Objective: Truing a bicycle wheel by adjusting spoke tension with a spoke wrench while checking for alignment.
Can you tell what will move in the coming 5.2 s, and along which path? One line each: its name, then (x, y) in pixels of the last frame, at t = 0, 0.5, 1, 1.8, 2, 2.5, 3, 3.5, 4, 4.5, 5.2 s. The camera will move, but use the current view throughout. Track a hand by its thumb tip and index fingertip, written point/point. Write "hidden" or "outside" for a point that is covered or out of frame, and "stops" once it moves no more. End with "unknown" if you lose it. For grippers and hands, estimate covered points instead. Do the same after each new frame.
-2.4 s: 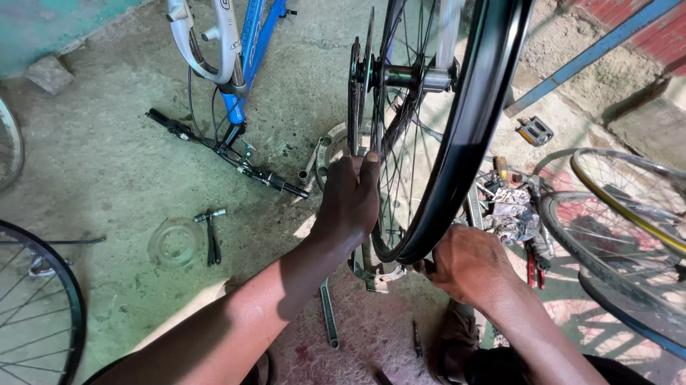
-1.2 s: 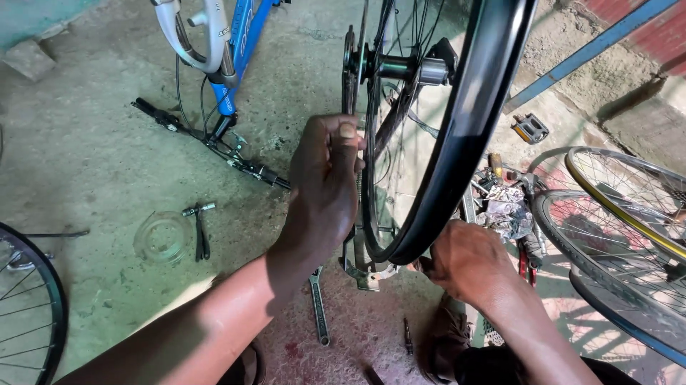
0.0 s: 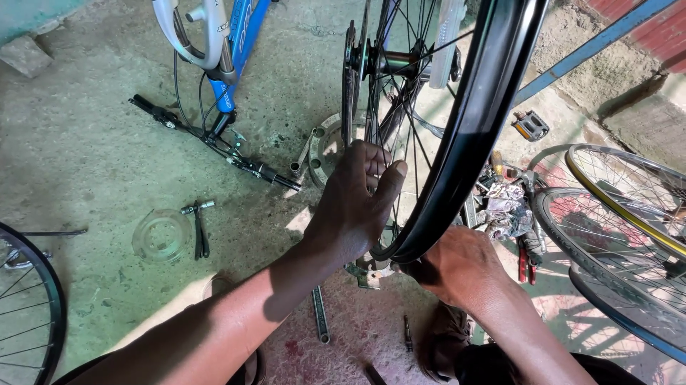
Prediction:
black bicycle wheel with disc rotor: (442, 91) (445, 91) (442, 90) (445, 92) (446, 92) (445, 93) (436, 92) (444, 90) (449, 77) (440, 78) (436, 79)
small metal spoke wrench: hidden hidden hidden hidden hidden hidden hidden (399, 215) (394, 221) (397, 229) hidden
left hand: (401, 164)/(386, 161) (369, 171)/(371, 168) (366, 157)/(374, 168) (380, 171)/(382, 187) (379, 173)/(383, 190) (374, 173)/(382, 190) (369, 183)/(378, 184) (370, 205)/(376, 193) (369, 207)/(379, 202) stops
right hand: (417, 280)/(423, 247) (418, 285)/(425, 252) (414, 286)/(426, 249) (420, 284)/(428, 253) (420, 286)/(425, 251) (419, 286)/(427, 251) (428, 263)/(430, 233) (417, 247)/(407, 212) (397, 223)/(389, 200) (389, 217)/(384, 212) (384, 223)/(382, 207)

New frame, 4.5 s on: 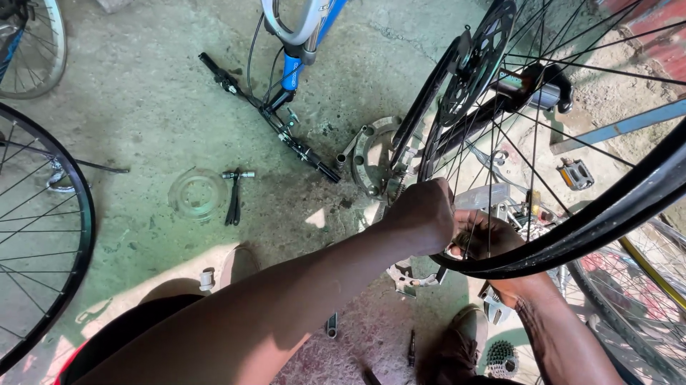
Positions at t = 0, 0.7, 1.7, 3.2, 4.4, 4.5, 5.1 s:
black bicycle wheel with disc rotor: (547, 107) (543, 107) (545, 109) (557, 118) (541, 119) stops
left hand: (440, 215)/(446, 212) (442, 214)/(446, 212) (459, 221)/(454, 218) (453, 206)/(455, 211) (434, 198)/(445, 193) (436, 198)/(439, 184) (451, 209)/(437, 184)
right hand: (448, 230)/(442, 224) (443, 235)/(441, 219) (463, 236)/(455, 232) (492, 216)/(482, 207) (483, 227)/(482, 222) (480, 229)/(480, 222) (468, 238)/(470, 222)

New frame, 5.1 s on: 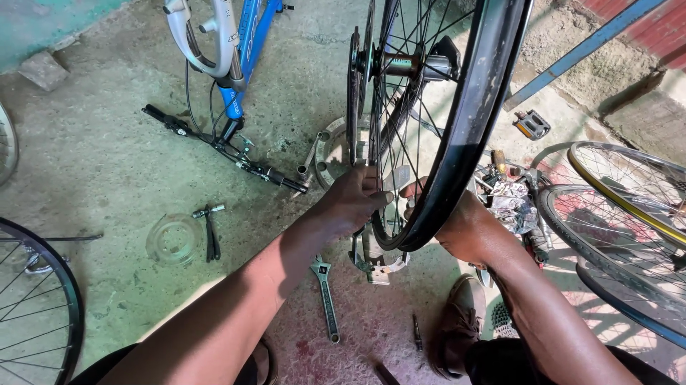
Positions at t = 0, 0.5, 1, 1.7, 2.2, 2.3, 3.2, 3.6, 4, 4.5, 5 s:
black bicycle wheel with disc rotor: (442, 91) (448, 83) (441, 83) (455, 83) (443, 90) stops
left hand: (387, 192)/(375, 171) (391, 194)/(381, 180) (382, 198)/(376, 181) (386, 192)/(378, 177) (386, 195)/(380, 179) (381, 194)/(374, 177) (403, 195)/(391, 193) (387, 190)/(373, 168) (405, 196)/(392, 195) (384, 188)/(371, 161) (363, 161)/(387, 176)
right hand: (411, 215)/(411, 199) (403, 210)/(398, 198) (398, 213)/(393, 206) (389, 210)/(398, 211) (407, 208)/(399, 191) (424, 193)/(415, 182) (413, 183)/(413, 173) (408, 187)/(411, 174) (413, 189)/(416, 172) (405, 194)/(409, 174) (429, 175)/(426, 164)

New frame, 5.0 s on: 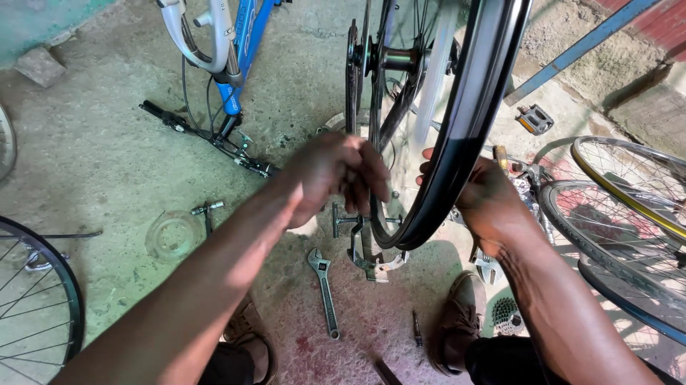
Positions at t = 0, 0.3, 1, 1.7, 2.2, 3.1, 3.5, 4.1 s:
black bicycle wheel with disc rotor: (437, 86) (439, 88) (440, 87) (435, 92) (437, 96) (443, 94) (436, 81) (434, 69)
left hand: (359, 158)/(384, 174) (347, 144)/(363, 150) (370, 173)/(376, 178) (402, 205)/(370, 176) (404, 199)/(389, 173) (419, 183)/(409, 167) (392, 165)/(392, 152) (402, 171)/(393, 163)
right hand: (428, 172)/(425, 160) (425, 177)/(418, 163) (419, 181)/(416, 165) (453, 173)/(449, 169) (469, 172)/(467, 172) (454, 218)/(440, 206) (424, 234)/(422, 218) (406, 226)/(415, 220)

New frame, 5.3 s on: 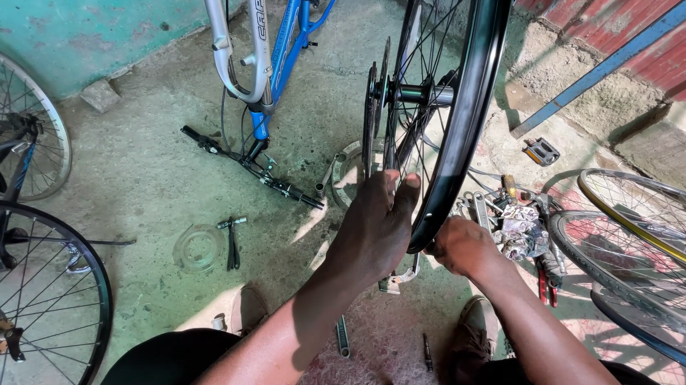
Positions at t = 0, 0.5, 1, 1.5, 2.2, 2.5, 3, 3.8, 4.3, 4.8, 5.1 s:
black bicycle wheel with disc rotor: (442, 105) (442, 100) (429, 99) (444, 97) (442, 110) (443, 108) (435, 109) (442, 134) (431, 118) (437, 116) (439, 111)
left hand: (413, 169)/(396, 175) (352, 115)/(393, 111) (379, 159)/(379, 191) (392, 158)/(402, 191) (368, 128)/(379, 146) (390, 149)/(377, 156) (393, 149)/(398, 170) (363, 91)/(382, 95) (367, 175)/(362, 187) (372, 173)/(369, 185) (377, 163)/(372, 172)
right hand: (440, 259)/(440, 254) (455, 246)/(446, 240) (440, 247)/(434, 252) (418, 245)/(431, 245) (415, 242)/(427, 243) (414, 249)/(422, 251) (426, 261)/(431, 256) (449, 204)/(454, 205) (443, 199)/(447, 208) (442, 202)/(443, 206) (446, 202)/(446, 203)

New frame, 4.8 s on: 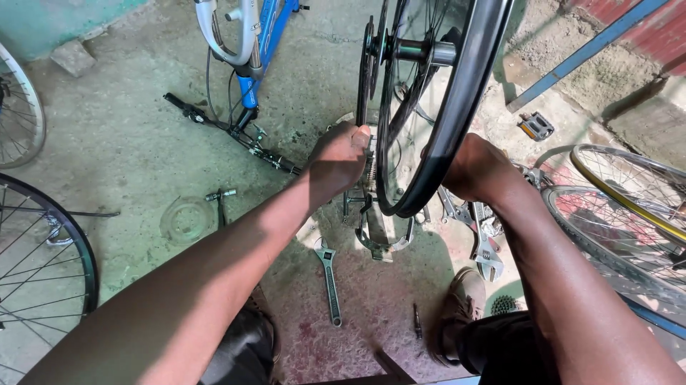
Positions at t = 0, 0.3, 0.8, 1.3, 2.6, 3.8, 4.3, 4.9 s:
black bicycle wheel with disc rotor: (435, 73) (438, 66) (438, 53) (432, 49) (439, 49) (442, 59) (436, 62) (437, 61)
left hand: (366, 134)/(362, 149) (372, 122)/(366, 134) (361, 85)/(367, 106) (358, 71)/(359, 82) (400, 121)/(401, 137) (370, 84)/(384, 94) (368, 108)/(369, 125) (380, 120)/(377, 140)
right hand: (437, 164)/(438, 170) (441, 164)/(441, 166) (455, 156)/(452, 146) (483, 100)/(488, 88) (443, 105)/(429, 113) (424, 109)/(426, 130) (430, 149)/(424, 151) (434, 180)/(436, 182)

